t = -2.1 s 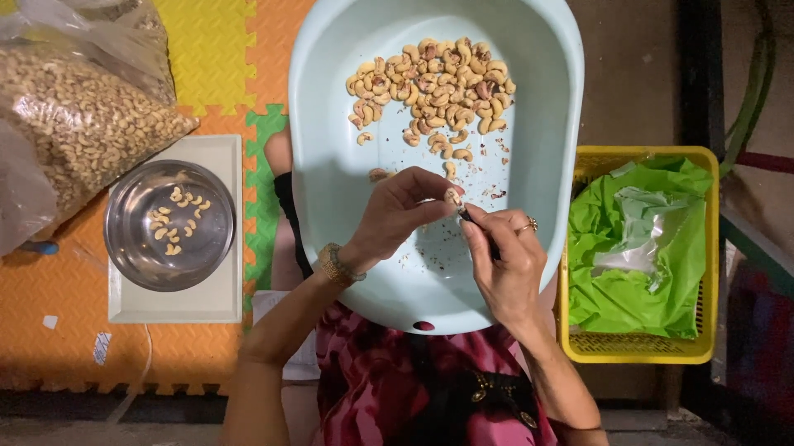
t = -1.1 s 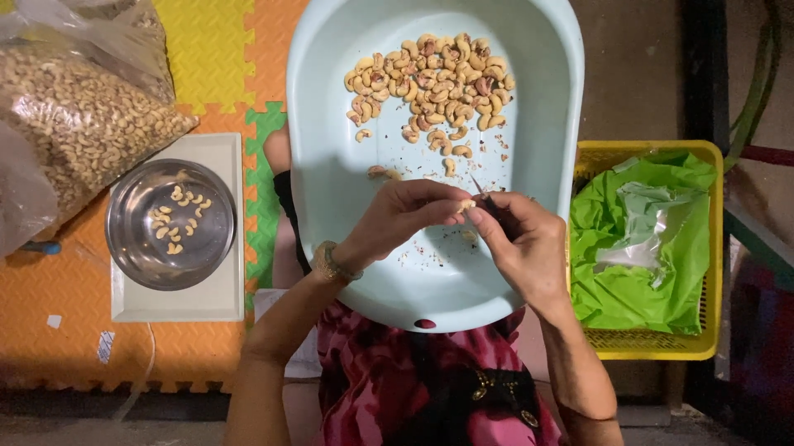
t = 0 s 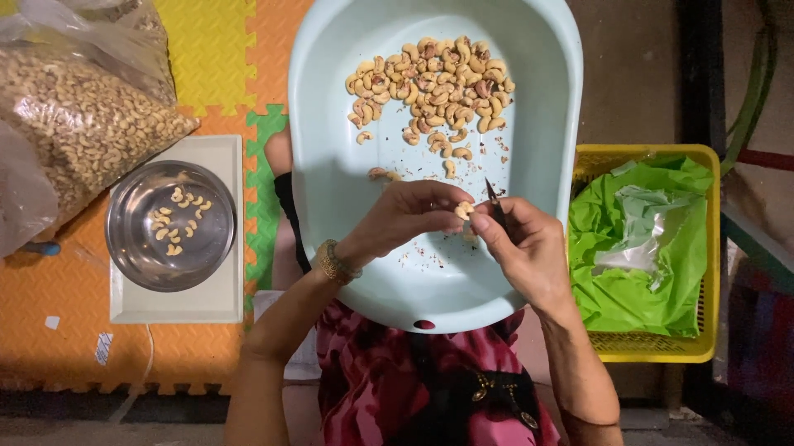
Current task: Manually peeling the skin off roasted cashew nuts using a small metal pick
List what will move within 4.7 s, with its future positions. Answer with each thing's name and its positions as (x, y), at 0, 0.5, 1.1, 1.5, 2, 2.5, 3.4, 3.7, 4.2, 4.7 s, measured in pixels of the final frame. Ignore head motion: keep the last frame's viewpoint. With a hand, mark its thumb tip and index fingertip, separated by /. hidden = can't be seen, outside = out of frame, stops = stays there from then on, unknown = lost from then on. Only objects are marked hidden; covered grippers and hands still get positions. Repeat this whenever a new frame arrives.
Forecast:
small metal pick with black handle: (504, 223) (515, 248) (517, 254) (514, 255) (517, 257) (520, 257) (509, 259) (525, 257) (536, 263) (546, 264)
left hand: (454, 224)/(465, 203) (448, 213)/(460, 196) (447, 213)/(462, 198) (447, 213)/(460, 198) (446, 210)/(458, 195) (447, 212)/(457, 197) (444, 211)/(458, 198) (447, 213)/(459, 199) stops
right hand: (477, 220)/(476, 218) (487, 232)/(481, 220) (487, 229)/(480, 215) (480, 228)/(474, 216) (486, 229)/(478, 217) (483, 228)/(480, 214) (480, 243)/(463, 237) (482, 232)/(479, 222) (492, 229)/(486, 220) (487, 226)/(485, 225)

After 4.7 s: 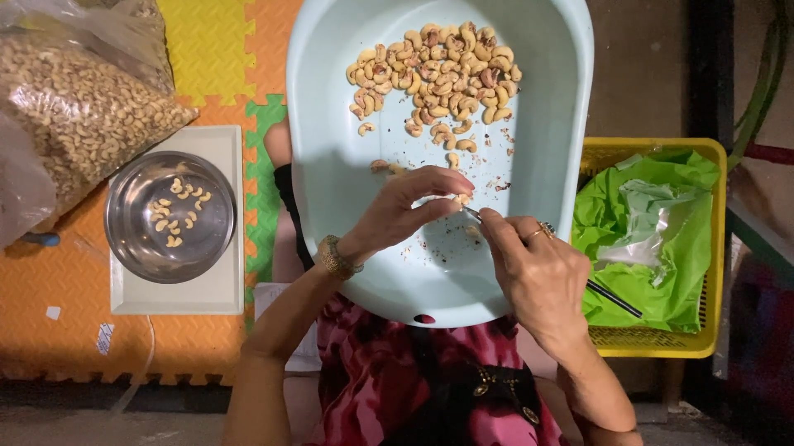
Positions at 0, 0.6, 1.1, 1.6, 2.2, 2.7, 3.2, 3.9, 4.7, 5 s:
small metal pick with black handle: (551, 260) (555, 263) (565, 276) (554, 277) (559, 274) (552, 272) (545, 270) (512, 257) (546, 256) (587, 261)
small cashew fragment: hidden hidden hidden hidden hidden (450, 219) (460, 226) (473, 240) hidden hidden
left hand: (454, 208)/(467, 192) (448, 197)/(463, 191) (312, 155)/(310, 147) (166, 189)/(145, 172) (443, 213)/(433, 219) (453, 225)/(453, 211) (459, 226)/(462, 220) (470, 236)/(470, 231) (448, 250)/(455, 238) (457, 229)/(458, 230)
right hand: (491, 221)/(489, 220) (498, 224)/(494, 222) (498, 239)/(498, 238) (498, 248)/(501, 233) (501, 239)/(501, 230) (512, 237)/(508, 225) (512, 235)/(508, 223) (478, 245)/(480, 237) (528, 235)/(527, 224) (583, 243)/(583, 226)

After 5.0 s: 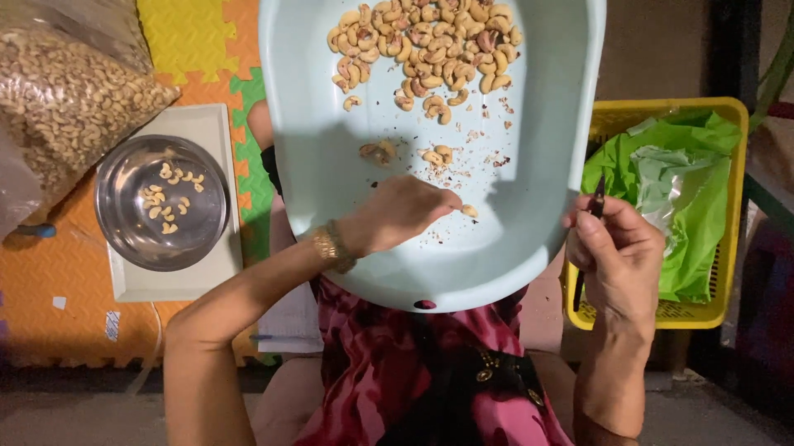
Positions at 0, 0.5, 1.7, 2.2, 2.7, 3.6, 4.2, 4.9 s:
small metal pick with black handle: (588, 242) (562, 246) (509, 234) (514, 237) (511, 235) (515, 237) (530, 231) (512, 232)
cashew nut with skin specks: (469, 211) (475, 202) (463, 186) (463, 183) (457, 183) stops
left hand: (451, 209)/(453, 210) (480, 215)/(476, 194) (453, 200)/(457, 178) (452, 199)/(454, 181) (442, 198)/(453, 176) (447, 203)/(448, 181) (447, 198)/(450, 179) (439, 195)/(452, 173)
right hand: (584, 222)/(586, 204) (522, 230)/(524, 209) (483, 219)/(472, 200) (483, 212)/(477, 193) (487, 215)/(476, 198) (483, 214)/(473, 198) (498, 189)/(489, 179) (481, 216)/(468, 199)

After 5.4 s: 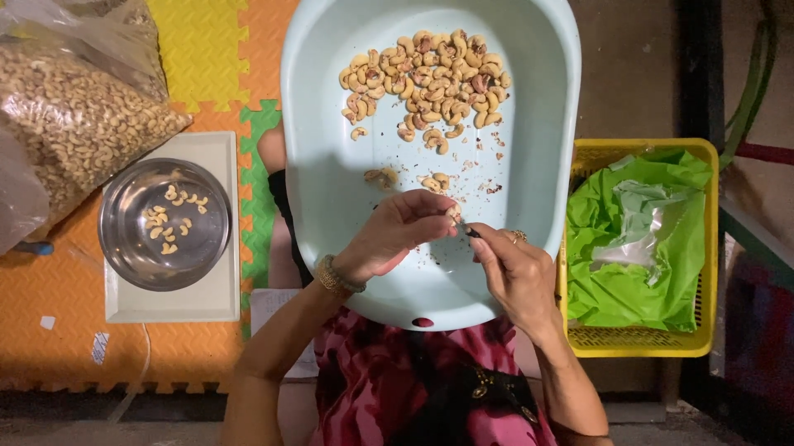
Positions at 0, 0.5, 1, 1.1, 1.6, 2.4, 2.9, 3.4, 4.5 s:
right hand: (477, 242)/(464, 232) (485, 239)/(478, 223) (480, 246)/(469, 234) (478, 244)/(467, 232) (481, 231)/(473, 219) (479, 241)/(470, 226) (480, 239)/(470, 227) (486, 229)/(480, 219) (475, 243)/(469, 233)

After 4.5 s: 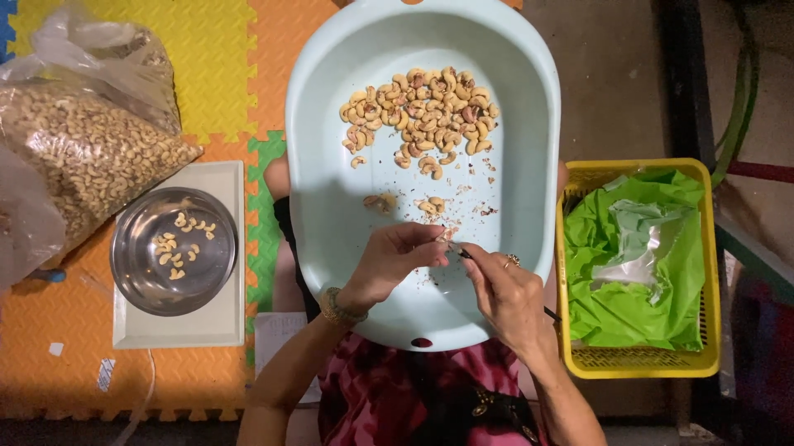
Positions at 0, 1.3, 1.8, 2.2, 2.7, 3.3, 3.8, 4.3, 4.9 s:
small metal pick with black handle: (500, 279) (504, 278) (510, 266) (518, 281) (518, 280) (513, 281) (486, 250) (486, 238) (504, 261)
cashew nut with skin specks: (444, 238) (445, 239) (448, 248) (209, 214) hidden hidden hidden hidden hidden
left hand: (436, 251)/(444, 234) (434, 250)/(443, 242) (440, 260)/(446, 246) (215, 225)/(207, 213) (214, 183)/(225, 167) (356, 140)/(357, 142) (419, 225)/(427, 215) (443, 248)/(456, 221) (435, 249)/(447, 219)
right hand: (468, 261)/(462, 251) (470, 259)/(463, 250) (486, 246)/(476, 235) (489, 258)/(488, 240) (488, 256)/(487, 240) (483, 258)/(483, 241) (448, 240)/(457, 217) (458, 231)/(457, 229) (480, 257)/(471, 247)

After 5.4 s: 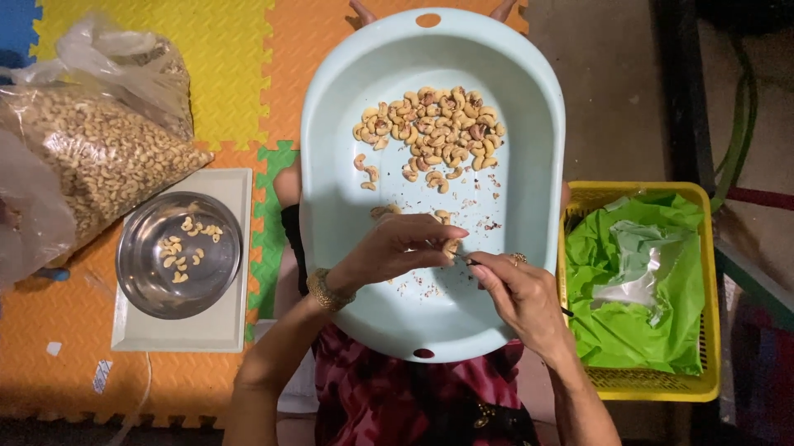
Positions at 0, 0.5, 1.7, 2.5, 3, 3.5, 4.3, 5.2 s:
left hand: (446, 260)/(460, 232) (448, 261)/(461, 243) (448, 261)/(459, 240) (450, 266)/(459, 241) (453, 266)/(460, 246) (449, 267)/(456, 245) (449, 253)/(455, 257) (351, 227)/(355, 214)
right hand: (478, 269)/(465, 259) (474, 265)/(469, 257) (476, 265)/(472, 257) (481, 268)/(472, 259) (476, 271)/(469, 263) (477, 261)/(476, 252) (481, 265)/(474, 256) (505, 261)/(497, 253)

